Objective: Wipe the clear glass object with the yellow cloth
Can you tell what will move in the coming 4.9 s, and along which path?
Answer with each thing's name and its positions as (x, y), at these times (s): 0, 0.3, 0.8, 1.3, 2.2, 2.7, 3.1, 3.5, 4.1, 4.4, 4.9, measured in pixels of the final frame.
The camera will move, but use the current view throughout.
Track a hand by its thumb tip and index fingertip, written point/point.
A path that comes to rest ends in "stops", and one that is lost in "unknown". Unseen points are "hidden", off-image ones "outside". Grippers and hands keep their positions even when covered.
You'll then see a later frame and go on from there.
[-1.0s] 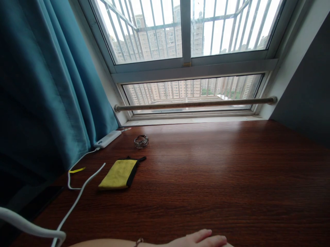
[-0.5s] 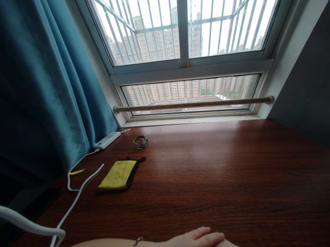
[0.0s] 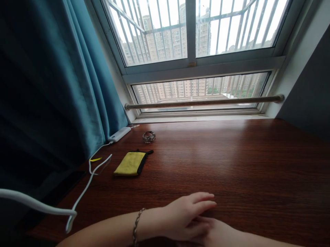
yellow cloth with black trim: (131, 164) (131, 164) (136, 159) (193, 165) (222, 162) (227, 163) (225, 164) (222, 165) (218, 166) (223, 168) (223, 168)
clear glass ashtray: (149, 137) (149, 137) (149, 137) (149, 137) (149, 137) (148, 136) (151, 134) (191, 148) (202, 155) (202, 156) (201, 158)
left hand: (202, 228)/(213, 205) (143, 179)/(156, 164) (138, 164)/(140, 161) (197, 181)/(200, 174) (182, 148)/(183, 147) (147, 136)/(149, 138) (152, 133)/(154, 136) (190, 150)/(191, 150) (204, 163)/(196, 157) (208, 174)/(199, 148) (206, 175)/(201, 149)
right hand: outside/(179, 246) outside/(178, 246) outside/(180, 231) (198, 158)/(194, 161) (231, 157)/(234, 159) (239, 158)/(239, 159) unknown

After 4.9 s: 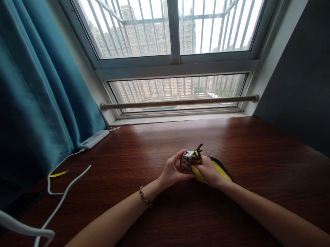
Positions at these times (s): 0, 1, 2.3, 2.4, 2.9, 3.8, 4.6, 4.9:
left hand: (193, 178)/(188, 151) (195, 177)/(185, 149) (195, 179)/(187, 149) (194, 180)/(189, 153) (191, 176)/(193, 158) (192, 173)/(187, 151) (190, 172)/(190, 157) (193, 179)/(187, 147)

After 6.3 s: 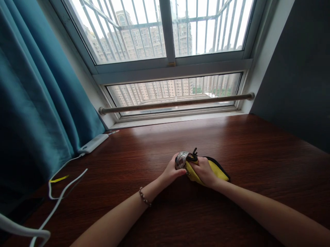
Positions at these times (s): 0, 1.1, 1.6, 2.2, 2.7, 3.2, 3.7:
left hand: (187, 173)/(187, 154) (188, 171)/(185, 153) (180, 163)/(185, 168) (189, 171)/(182, 149) (192, 178)/(182, 147) (187, 168)/(182, 149) (190, 174)/(183, 149)

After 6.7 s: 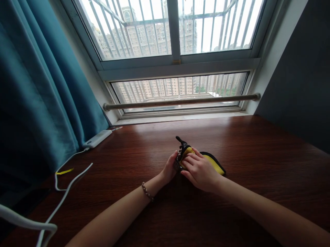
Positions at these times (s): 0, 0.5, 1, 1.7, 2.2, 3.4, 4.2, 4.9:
yellow cloth with black trim: (205, 161) hidden hidden hidden hidden hidden (238, 132) (243, 168)
clear glass ashtray: hidden (179, 158) (182, 156) (187, 159) (189, 172) (181, 157) (176, 151) (175, 150)
right hand: (181, 172)/(182, 167) (193, 154)/(192, 155) (190, 156)/(185, 152) (195, 152)/(192, 149) (188, 166)/(182, 154) unknown

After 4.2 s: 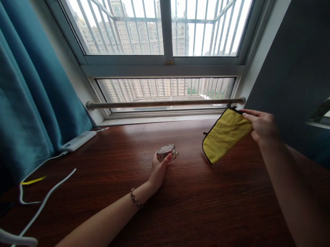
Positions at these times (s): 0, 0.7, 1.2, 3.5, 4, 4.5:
yellow cloth with black trim: (226, 134) (230, 168) (229, 160) (305, 183) stops
clear glass ashtray: (167, 153) (167, 152) (168, 152) (177, 161) (179, 161) (231, 142)
left hand: (169, 154)/(167, 151) (169, 151)/(167, 150) (171, 152)/(168, 151) (168, 150)/(180, 159) (170, 155)/(188, 164) (178, 160)/(194, 172)
right hand: (240, 115)/(240, 109) (200, 182)/(191, 175) (235, 154)/(232, 149) unknown

